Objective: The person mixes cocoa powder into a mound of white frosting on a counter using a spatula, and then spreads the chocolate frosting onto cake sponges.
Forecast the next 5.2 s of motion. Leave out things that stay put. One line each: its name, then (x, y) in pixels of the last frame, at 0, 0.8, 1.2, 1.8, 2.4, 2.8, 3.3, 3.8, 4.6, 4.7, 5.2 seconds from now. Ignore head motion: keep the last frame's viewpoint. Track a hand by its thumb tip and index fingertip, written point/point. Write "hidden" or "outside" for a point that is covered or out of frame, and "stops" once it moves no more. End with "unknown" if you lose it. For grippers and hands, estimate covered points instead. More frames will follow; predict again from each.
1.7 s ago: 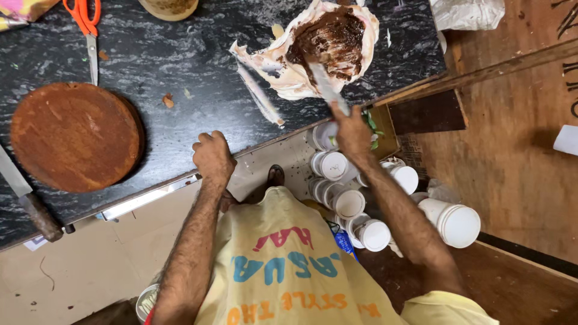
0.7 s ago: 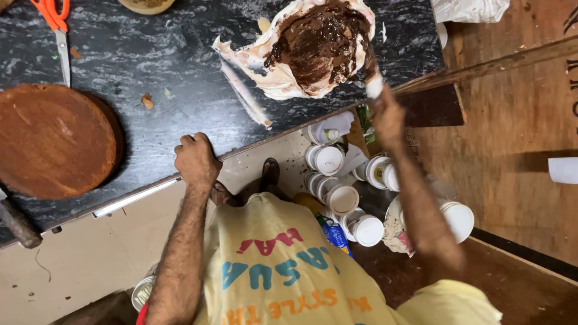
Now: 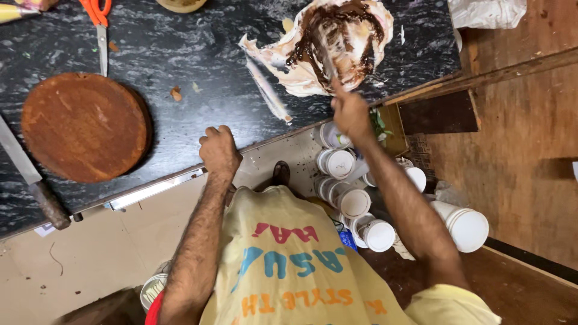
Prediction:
metal icing spatula with blue handle: (331, 72) (330, 81) (415, 51) (372, 56) (361, 82) (333, 71) (301, 88) (291, 102) (360, 72) (388, 63) (360, 60)
mound of frosting mixed with cocoa: (330, 45) (327, 47) (328, 39) (318, 38) (331, 38) (332, 40) (334, 35) (335, 45) (322, 37) stops
left hand: (230, 151)/(223, 135) (234, 152)/(223, 134) (232, 145)/(224, 130) (231, 145)/(222, 129) (233, 147)/(225, 131) (231, 144)/(224, 129) (231, 144)/(226, 129) (230, 140)/(229, 130) (226, 140)/(223, 130) (228, 142)/(223, 129) (229, 144)/(224, 130)
right hand: (338, 102)/(337, 79) (346, 110)/(340, 85) (414, 74)/(415, 54) (383, 79)/(369, 60) (390, 105)/(369, 84) (344, 103)/(340, 77) (318, 124)/(310, 96) (298, 125)/(304, 108) (372, 105)/(361, 78) (391, 95)/(381, 71) (361, 88)/(357, 68)

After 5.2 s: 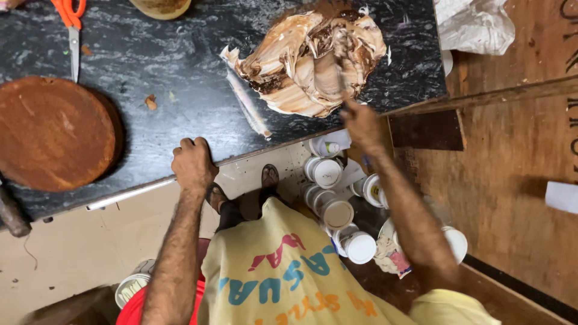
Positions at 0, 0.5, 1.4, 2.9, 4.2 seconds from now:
metal icing spatula with blue handle: (344, 88) (302, 101) (405, 67) (406, 76) (324, 95)
mound of frosting mixed with cocoa: (312, 63) (314, 63) (316, 69) (317, 52) (315, 56)
right hand: (344, 116)/(341, 95) (300, 125)/(300, 102) (410, 95)/(415, 75) (404, 100)/(409, 75) (335, 128)/(330, 104)

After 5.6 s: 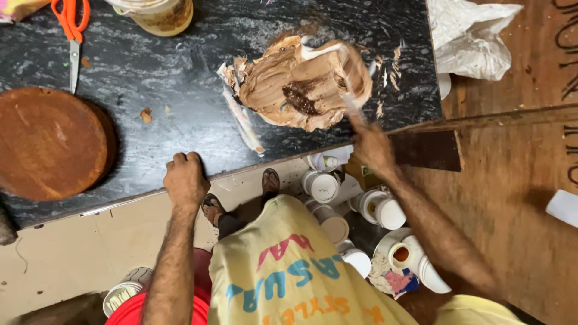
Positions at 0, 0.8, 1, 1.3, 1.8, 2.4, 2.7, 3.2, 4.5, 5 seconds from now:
metal icing spatula with blue handle: (352, 108) (333, 122) (319, 134) (347, 116) (294, 121) (352, 134) (252, 132) (278, 143) (345, 84) (367, 128)
mound of frosting mixed with cocoa: (303, 83) (310, 88) (310, 87) (316, 88) (312, 80) (311, 82) (303, 85) (306, 84) (314, 77) (314, 79)
left hand: (196, 175)/(193, 162) (202, 177)/(200, 164) (203, 176)/(200, 163) (203, 175)/(200, 162) (202, 174)/(200, 162) (203, 174)/(201, 162) (204, 175)/(203, 164) (205, 177)/(204, 165) (206, 169)/(205, 157) (208, 172)/(206, 161)
right hand: (353, 137)/(347, 114) (339, 161)/(332, 130) (343, 173)/(342, 150) (359, 141)/(362, 127) (316, 147)/(308, 135) (348, 162)/(348, 148) (266, 154)/(268, 151) (298, 169)/(290, 148) (355, 101)/(352, 96) (369, 150)/(363, 125)

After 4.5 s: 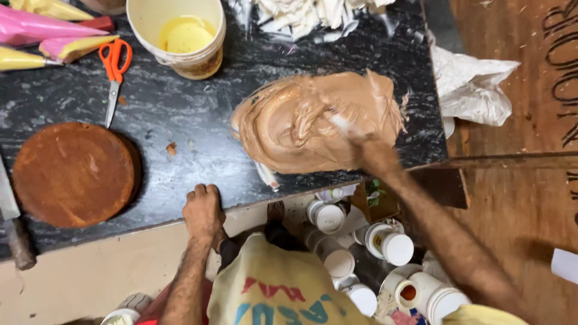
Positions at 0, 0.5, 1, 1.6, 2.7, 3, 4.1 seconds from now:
metal icing spatula with blue handle: (345, 127) (367, 168) (350, 167) (335, 180) (303, 153) (369, 165) (284, 164)
mound of frosting mixed with cocoa: (316, 121) (314, 124) (308, 133) (314, 132) (317, 121) (315, 117) (327, 108)
left hand: (212, 208)/(211, 197) (213, 211)/(212, 200) (213, 216)/(211, 202) (217, 214)/(214, 202) (225, 210)/(223, 196) (220, 208)/(218, 195) (218, 212)/(216, 199)
right hand: (355, 143)/(352, 138) (371, 190)/(363, 166) (322, 201)/(324, 192) (337, 200)/(331, 198) (304, 176)/(305, 159) (359, 199)/(366, 173) (295, 199)/(300, 181)

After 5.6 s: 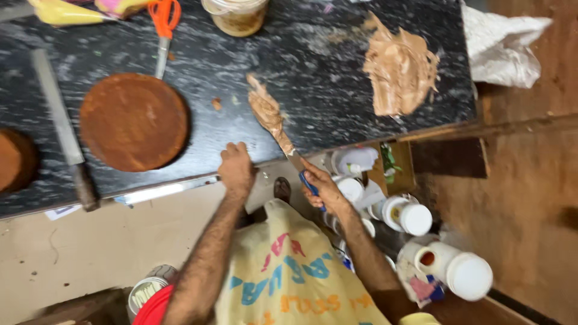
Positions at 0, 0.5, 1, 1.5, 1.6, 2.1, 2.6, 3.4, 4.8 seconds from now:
metal icing spatula with blue handle: (284, 143) (331, 130) (337, 139) (362, 120) (344, 101) (321, 156) (359, 133) (347, 117) (421, 107)
mound of frosting mixed with cocoa: (399, 70) (386, 83) (385, 81) (391, 76) (392, 76) (392, 76) (397, 84) (377, 81) (380, 87)
left hand: (256, 169)/(243, 151) (251, 176)/(240, 157) (251, 178)/(241, 161) (245, 176)/(242, 163) (244, 176)/(241, 164) (246, 177)/(242, 164) (259, 182)/(249, 167) (252, 183)/(242, 166) (245, 167)/(241, 154)
right hand: (306, 173)/(302, 158) (331, 172)/(334, 145) (349, 171)/(353, 160) (355, 142)/(364, 126) (345, 131)/(353, 114) (348, 189)/(348, 169) (371, 162)/(370, 158) (363, 140)/(365, 122) (425, 134)/(418, 112)

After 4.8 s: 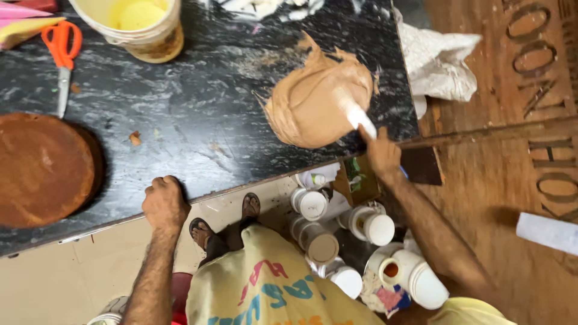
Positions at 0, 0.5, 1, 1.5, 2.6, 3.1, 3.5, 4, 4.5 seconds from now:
metal icing spatula with blue handle: (359, 119) (343, 124) (275, 147) (379, 122) (359, 112) (311, 108) (286, 124) (302, 166) (381, 124)
mound of frosting mixed with cocoa: (321, 97) (313, 97) (312, 107) (307, 103) (308, 86) (310, 92) (304, 86) (301, 86) (303, 93)
left hand: (176, 201)/(169, 188) (178, 201)/(173, 190) (181, 203)/(176, 191) (179, 199)/(173, 190) (180, 188)/(174, 180) (180, 193)/(176, 181) (179, 191)/(174, 181) (183, 191)/(178, 181) (188, 191)/(179, 176)
right hand: (366, 147)/(357, 124) (337, 150)/(335, 140) (294, 175)/(283, 154) (367, 161)/(369, 153) (355, 134)/(349, 123) (314, 140)/(314, 137) (284, 157)/(287, 136) (310, 172)/(303, 168) (380, 142)/(388, 126)

